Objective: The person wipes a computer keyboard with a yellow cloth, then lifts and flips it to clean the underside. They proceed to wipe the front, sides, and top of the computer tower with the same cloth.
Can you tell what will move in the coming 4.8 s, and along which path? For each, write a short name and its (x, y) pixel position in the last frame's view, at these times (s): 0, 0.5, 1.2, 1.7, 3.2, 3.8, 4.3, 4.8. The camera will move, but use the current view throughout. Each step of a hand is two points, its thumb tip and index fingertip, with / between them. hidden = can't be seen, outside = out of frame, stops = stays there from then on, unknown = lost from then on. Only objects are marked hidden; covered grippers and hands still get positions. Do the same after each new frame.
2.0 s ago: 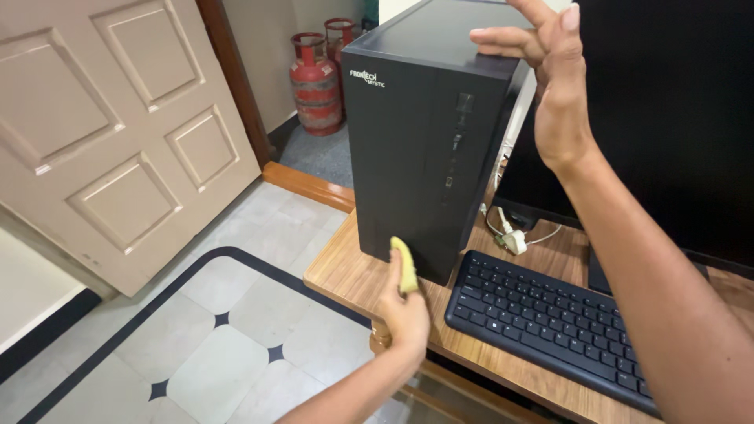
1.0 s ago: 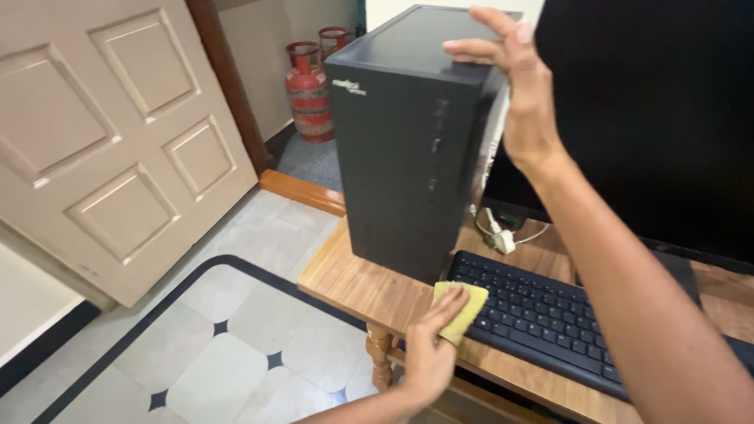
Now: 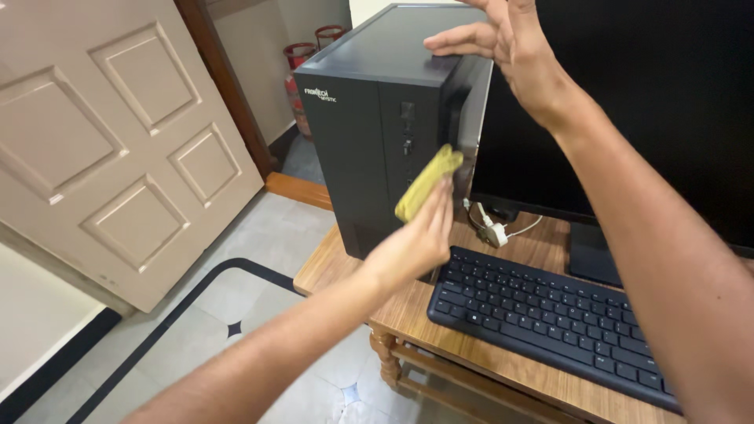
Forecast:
yellow cloth: (429, 184) (412, 263) (280, 169) (398, 189) (413, 223) (352, 196) (338, 240) (342, 244)
left hand: (430, 227)/(441, 188) (399, 296)/(427, 279) (282, 199)/(267, 152) (411, 222)/(403, 163) (411, 253)/(423, 209) (348, 221)/(368, 203) (347, 258)/(330, 228) (339, 242)/(346, 220)
right hand: outside outside/(441, 4) outside/(438, 19) outside/(437, 18) outside/(441, 22) (502, 5)/(442, 25) (493, 10)/(441, 25) (500, 9)/(442, 28)

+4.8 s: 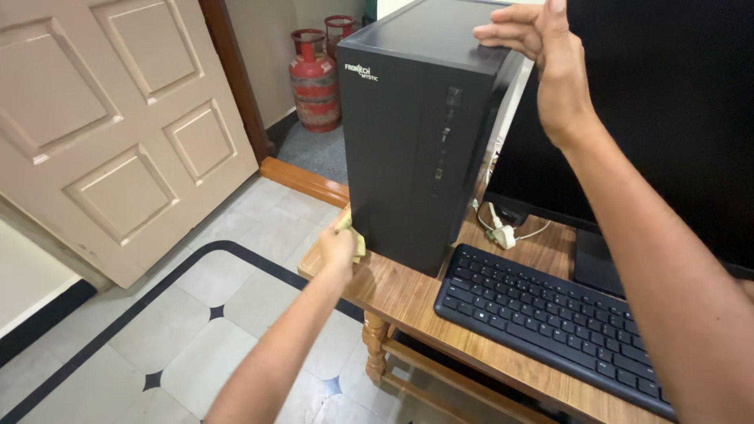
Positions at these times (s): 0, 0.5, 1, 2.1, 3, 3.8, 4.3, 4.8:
yellow cloth: (350, 233) (334, 119) (372, 120) (379, 220) (365, 241) (438, 248) (315, 233) (326, 191)
left hand: (348, 231)/(356, 210) (326, 117)/(341, 86) (364, 153)/(382, 97) (363, 247)/(391, 237) (380, 265)/(358, 231) (427, 272)/(432, 226) (300, 234)/(304, 220) (327, 211)/(318, 181)
right hand: (572, 5)/(496, 21) (572, 9)/(497, 20) (583, 11)/(504, 18) (565, 21)/(492, 25) (563, 21)/(491, 24) (560, 9)/(497, 22) (553, 11)/(494, 25) (545, 11)/(488, 23)

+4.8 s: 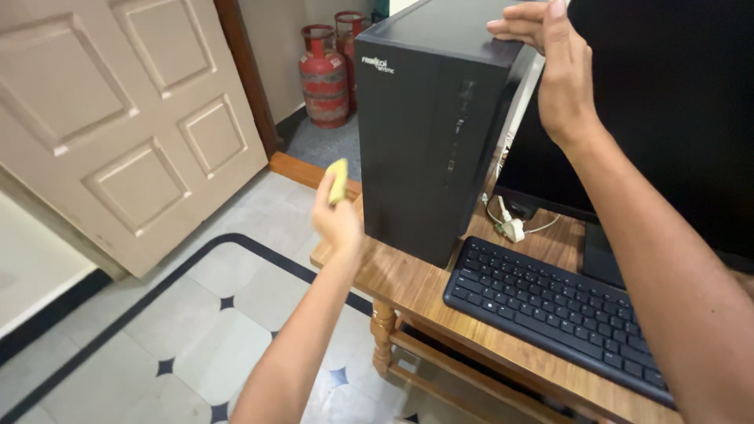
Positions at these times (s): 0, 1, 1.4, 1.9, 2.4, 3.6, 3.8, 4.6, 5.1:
yellow cloth: (338, 181) (520, 140) (427, 89) (364, 120) (368, 140) (373, 91) (439, 85) (394, 130) (544, 193)
left hand: (338, 201)/(330, 171) (501, 192)/(515, 132) (416, 133)/(452, 66) (374, 164)/(367, 103) (390, 174)/(366, 119) (385, 129)/(374, 66) (433, 138)/(456, 72) (406, 175)/(404, 111) (528, 227)/(574, 172)
right hand: (564, 8)/(506, 19) (570, 10)/(508, 16) (573, 6)/(515, 18) (568, 19)/(507, 25) (569, 13)/(511, 17) (570, 14)/(511, 18) (572, 19)/(514, 20) (587, 14)/(516, 27) outside/(518, 11)

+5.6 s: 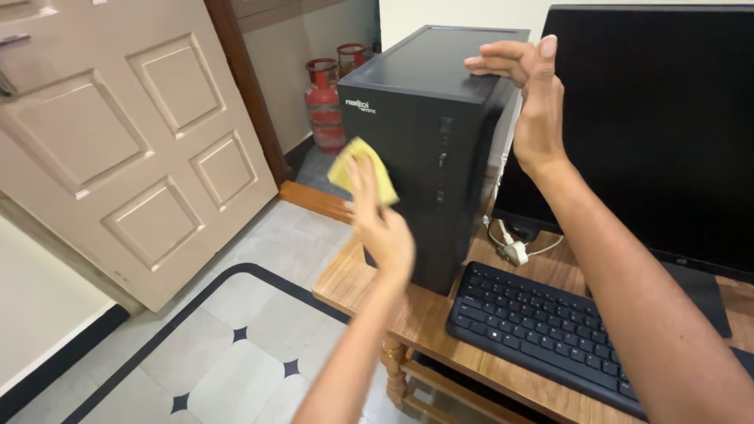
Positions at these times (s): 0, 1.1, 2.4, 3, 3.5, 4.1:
yellow cloth: (363, 172) (274, 205) (341, 248) (447, 257) (540, 199) (484, 138)
left hand: (381, 211)/(367, 155) (276, 219)/(261, 190) (341, 245)/(350, 221) (418, 251)/(417, 223) (382, 135)/(417, 87) (396, 122)/(401, 102)
right hand: (557, 46)/(484, 56) (548, 47)/(487, 60) (448, 98)/(444, 86) (462, 271)/(457, 240) (536, 194)/(544, 178) (492, 172)/(487, 111)

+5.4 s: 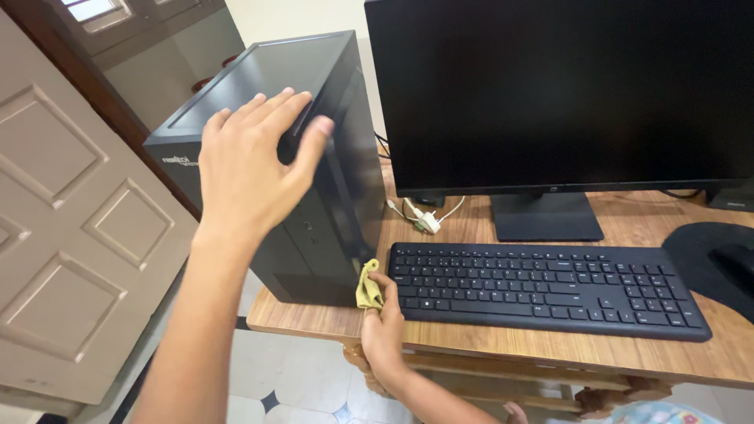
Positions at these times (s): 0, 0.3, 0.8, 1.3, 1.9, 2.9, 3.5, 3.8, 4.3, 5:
yellow cloth: (369, 286) (358, 279) (356, 300) (360, 291) (377, 229) (360, 289) (325, 245) (349, 108) (306, 170) (357, 44)
left hand: (314, 123)/(299, 96) (298, 128)/(299, 107) (288, 134)/(296, 113) (285, 139)/(285, 114) (289, 125)/(292, 106) (277, 125)/(289, 115) (260, 110)/(294, 112) (246, 96)/(294, 118) (256, 113)/(293, 120) (275, 118)/(287, 111)
right hand: (374, 310)/(370, 275) (361, 301)/(353, 258) (363, 334)/(360, 279) (362, 308)/(362, 277) (383, 220)/(374, 220) (362, 306)/(364, 303) (350, 283)/(337, 215) (357, 129)/(357, 78) (311, 188)/(290, 153) (352, 58)/(357, 47)

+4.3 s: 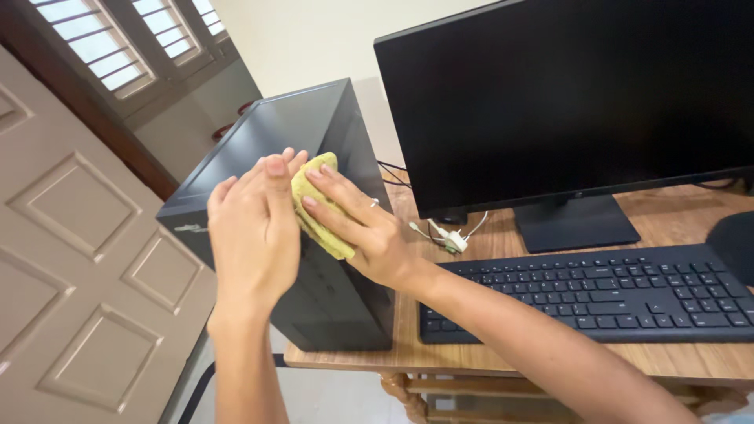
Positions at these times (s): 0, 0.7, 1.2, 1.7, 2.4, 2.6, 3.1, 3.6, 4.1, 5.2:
yellow cloth: (322, 205) (357, 74) (387, 175) (387, 218) (371, 166) (361, 135) (317, 82) (317, 219) (388, 300) (217, 183)
left hand: (272, 160)/(305, 159) (289, 161)/(299, 152) (288, 162)/(295, 150) (276, 169)/(291, 156) (278, 174)/(296, 154) (284, 171)/(299, 157) (262, 169)/(294, 156) (212, 156)/(265, 146) (232, 322)/(235, 307) (274, 344)/(277, 338)
right hand: (327, 221)/(305, 191) (354, 88)/(357, 77) (395, 196)/(385, 159) (390, 237)/(393, 208) (376, 185)/(372, 146) (363, 155)/(373, 115) (329, 96)/(320, 56) (357, 263)/(318, 213) (410, 312)/(368, 302) (278, 159)/(195, 196)

